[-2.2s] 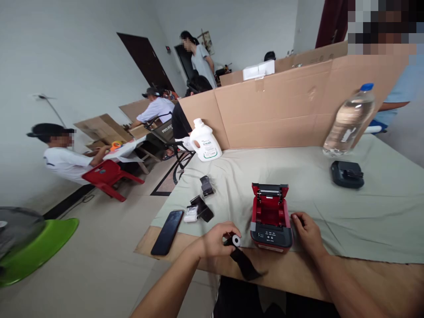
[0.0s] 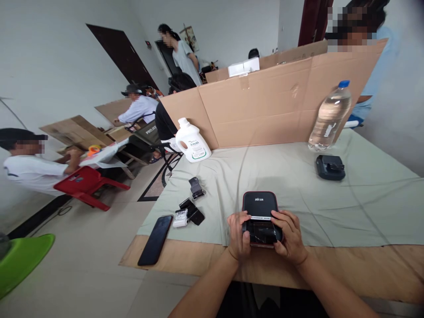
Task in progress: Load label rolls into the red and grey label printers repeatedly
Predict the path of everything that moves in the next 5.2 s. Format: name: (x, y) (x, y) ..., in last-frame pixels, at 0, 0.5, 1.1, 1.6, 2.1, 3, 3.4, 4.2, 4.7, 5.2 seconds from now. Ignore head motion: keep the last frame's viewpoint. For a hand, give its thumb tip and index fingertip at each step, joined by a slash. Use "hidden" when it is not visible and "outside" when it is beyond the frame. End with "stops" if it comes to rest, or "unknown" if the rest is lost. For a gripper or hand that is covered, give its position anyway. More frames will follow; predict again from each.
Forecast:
red and black label printer: (260, 219) (261, 219) (250, 213) (209, 165) (208, 165) stops
grey label printer: (330, 167) (330, 167) (330, 167) (330, 167) (330, 167) (327, 163) (285, 180) (255, 207) stops
left hand: (247, 233)/(250, 219) (241, 233)/(238, 209) (228, 214)/(230, 200) (198, 160)/(203, 160) unknown
right hand: (273, 239)/(269, 220) (284, 215)/(279, 206) (274, 223)/(269, 210) (269, 225)/(265, 217) (268, 224)/(264, 221) (316, 167)/(333, 158) (283, 188)/(295, 172) (255, 211)/(266, 190) stops

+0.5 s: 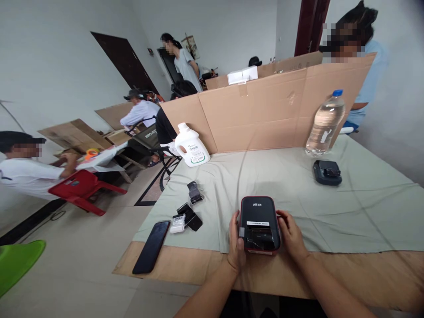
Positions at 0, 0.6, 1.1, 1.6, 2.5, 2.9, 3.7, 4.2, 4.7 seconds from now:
red and black label printer: (260, 224) (249, 218) (208, 169) (207, 169) stops
grey label printer: (327, 172) (327, 172) (327, 172) (327, 172) (324, 168) (283, 185) (254, 212) stops
left hand: (239, 239)/(236, 214) (226, 219)/(229, 205) (197, 165)/(202, 164) unknown
right hand: (282, 220)/(277, 211) (272, 228)/(267, 215) (267, 231)/(263, 223) (266, 229)/(262, 227) (313, 171)/(330, 163) (281, 193)/(292, 177) (253, 216)/(264, 195) stops

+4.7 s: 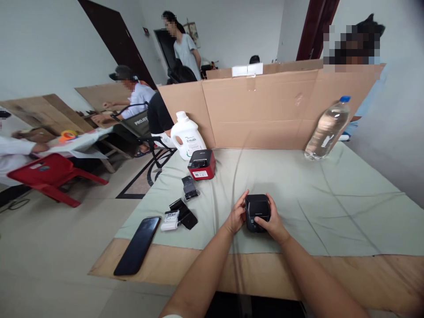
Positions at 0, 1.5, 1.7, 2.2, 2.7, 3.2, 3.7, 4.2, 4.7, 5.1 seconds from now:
grey label printer: (257, 213) (268, 233) (268, 228) (270, 232) (270, 231) (267, 234) (269, 230) stops
black label roll with white stripes: hidden (275, 248) (275, 248) (273, 235) (271, 230) (277, 249) (213, 272) (171, 249) stops
left hand: (248, 208)/(248, 191) (259, 228)/(258, 216) (263, 233)/(261, 217) (262, 236)/(260, 219) (263, 244)/(258, 225) (251, 240)/(249, 226) (215, 256)/(215, 244) (180, 226)/(181, 222) (168, 223)/(171, 210) (175, 216)/(174, 211)
right hand: (256, 217)/(267, 194) (279, 212)/(279, 219) (279, 215)/(277, 219) (264, 223)/(264, 215) (261, 217)/(261, 210) (271, 234)/(267, 221) (270, 271)/(264, 254) (296, 231)/(292, 226) (292, 232)/(289, 227) (291, 233)/(288, 228)

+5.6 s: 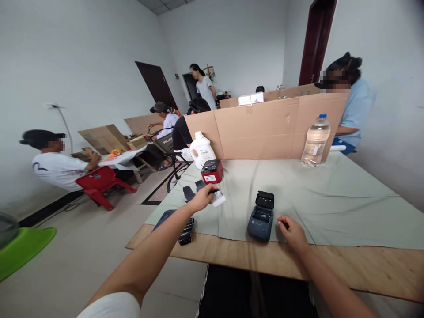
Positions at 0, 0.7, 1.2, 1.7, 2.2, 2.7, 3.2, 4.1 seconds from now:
small white label roll: (217, 198) (265, 213) (264, 215) (264, 215) (266, 217) (263, 214) hidden hidden
left hand: (212, 196)/(217, 192) (258, 212)/(264, 212) (258, 215)/(263, 215) (259, 215)/(265, 214) (264, 216)/(267, 215) (265, 229)/(267, 225) (260, 226)/(263, 222) (242, 212)/(246, 211)
right hand: (279, 222)/(277, 222) (279, 222)/(277, 223) (273, 227)/(275, 216) (262, 240)/(269, 212) (267, 238)/(271, 212) (270, 195)/(272, 188) (266, 216)/(261, 210) (253, 227)/(259, 209)

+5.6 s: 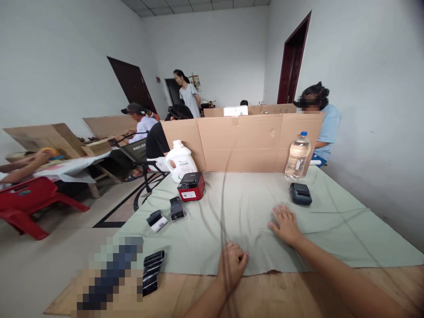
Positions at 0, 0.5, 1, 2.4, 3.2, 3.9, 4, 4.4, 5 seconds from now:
red and black label printer: (191, 186) (191, 186) (193, 186) (242, 240) stops
black label roll with long tail: hidden hidden hidden hidden hidden (243, 241) (243, 241) (244, 237) (190, 230)
left hand: (245, 252)/(242, 265) (215, 207)/(214, 204) (202, 187)/(190, 182) (221, 228)/(229, 222) (228, 244)/(230, 217) (228, 234)/(229, 218) (232, 227)/(233, 215) (252, 231)/(249, 225) (189, 221)/(192, 216)
right hand: (272, 224)/(275, 210) (282, 282)/(275, 255) (282, 280)/(275, 254) (264, 263)/(266, 238) (252, 252)/(248, 249) (269, 237)/(261, 232) (266, 237)/(259, 234) stops

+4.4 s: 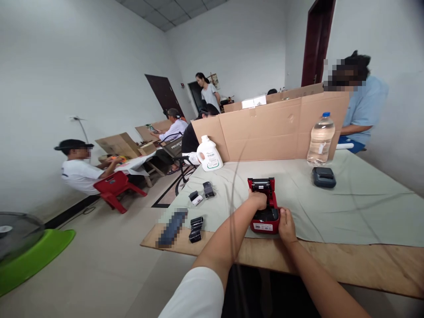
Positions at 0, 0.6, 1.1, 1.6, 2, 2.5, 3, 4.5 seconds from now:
black label roll: (209, 190) (209, 190) (209, 190) (214, 194) (247, 254) (265, 208) (265, 210) hidden
black label roll with long tail: (264, 209) (220, 200) (197, 208) (193, 212) stops
left hand: (271, 207)/(268, 201) (219, 195)/(220, 192) (206, 201)/(208, 194) (223, 201)/(221, 197) (238, 262)/(251, 253) (263, 206)/(266, 203) (264, 194)/(270, 195) (252, 215)/(247, 202)

